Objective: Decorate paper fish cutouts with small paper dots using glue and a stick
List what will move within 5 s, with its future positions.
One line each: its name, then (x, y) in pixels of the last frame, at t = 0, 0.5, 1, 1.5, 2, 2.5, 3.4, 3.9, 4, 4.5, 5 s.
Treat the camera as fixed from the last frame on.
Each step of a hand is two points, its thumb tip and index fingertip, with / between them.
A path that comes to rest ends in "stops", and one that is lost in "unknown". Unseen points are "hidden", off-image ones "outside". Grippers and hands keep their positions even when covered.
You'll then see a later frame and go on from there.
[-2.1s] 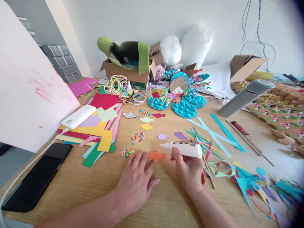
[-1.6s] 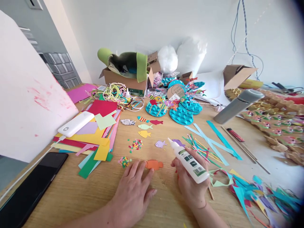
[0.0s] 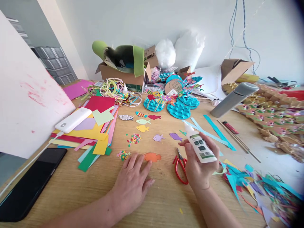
white glue bottle: (200, 145) (198, 143) (198, 143) (213, 141) (195, 143) (176, 147) (162, 148) stops
right hand: (185, 144)/(200, 134) (184, 143)/(196, 133) (184, 143)/(197, 133) (199, 139)/(212, 131) (183, 142)/(191, 133) (169, 147)/(168, 143) (154, 149)/(157, 153) (153, 149)/(159, 155) stops

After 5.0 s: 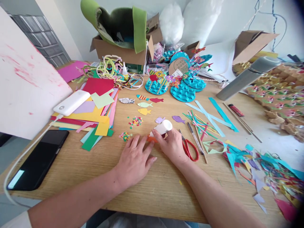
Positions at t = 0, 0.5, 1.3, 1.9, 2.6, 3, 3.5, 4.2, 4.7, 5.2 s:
white glue bottle: (162, 128) (163, 127) (163, 127) (167, 126) (165, 128) (163, 129) (163, 129) (171, 127) (167, 128) (166, 128)
right hand: (154, 130)/(159, 135) (154, 130)/(159, 134) (155, 130)/(159, 134) (158, 128)/(160, 133) (157, 131)/(160, 136) (155, 132)/(160, 136) (155, 132)/(160, 136) (162, 129)/(163, 134) (158, 131)/(162, 135) (158, 131)/(162, 135)

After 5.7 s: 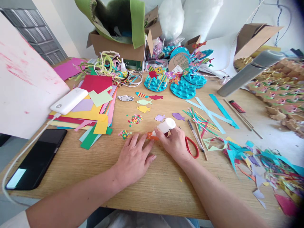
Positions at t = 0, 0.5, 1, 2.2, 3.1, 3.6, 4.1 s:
white glue bottle: (165, 126) (173, 124) (169, 125) (172, 125) (168, 127) (168, 127) (176, 125)
right hand: (156, 129)/(163, 133) (163, 125)/(164, 130) (160, 126)/(166, 132) (162, 126)/(166, 132) (159, 130)/(167, 136) (160, 130)/(166, 135) (166, 126)/(170, 133)

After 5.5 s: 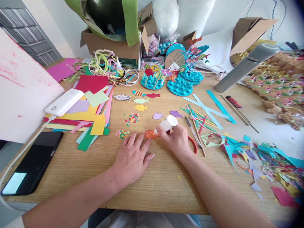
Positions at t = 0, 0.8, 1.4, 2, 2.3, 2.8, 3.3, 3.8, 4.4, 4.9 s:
white glue bottle: (167, 124) (173, 122) (174, 121) (172, 122) (170, 123) (170, 123) (169, 123) (181, 119) (198, 99) (169, 102)
right hand: (158, 126)/(166, 132) (164, 123)/(169, 130) (165, 122)/(169, 129) (163, 123)/(167, 129) (162, 124)/(166, 128) (161, 124)/(166, 128) (161, 124)/(166, 128) (173, 118)/(174, 121) (190, 101)/(195, 99) (168, 108)/(169, 102)

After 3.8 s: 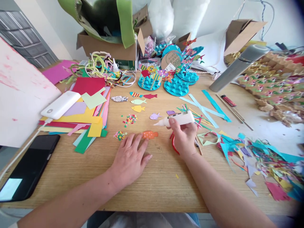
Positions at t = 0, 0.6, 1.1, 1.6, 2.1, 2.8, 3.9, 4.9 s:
white glue bottle: (178, 119) (193, 98) (166, 103) stops
thin wooden stick: (199, 146) (199, 146) (199, 146) (199, 146) (208, 135) hidden (169, 119) (168, 119)
right hand: (169, 118)/(171, 121) (186, 100)/(190, 99) (166, 108)/(166, 102) (197, 111)/(199, 115) (196, 126)/(199, 131) (188, 106)/(186, 112) (158, 126)/(160, 134) (157, 126)/(158, 133)

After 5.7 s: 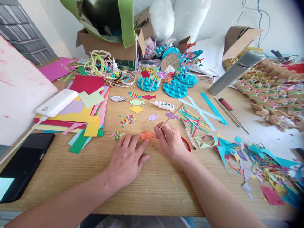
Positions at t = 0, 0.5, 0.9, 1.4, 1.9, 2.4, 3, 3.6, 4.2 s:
thin wooden stick: (168, 120) (170, 119) (170, 121) (170, 119) (171, 120) (171, 120) (170, 120) (175, 120) (175, 119)

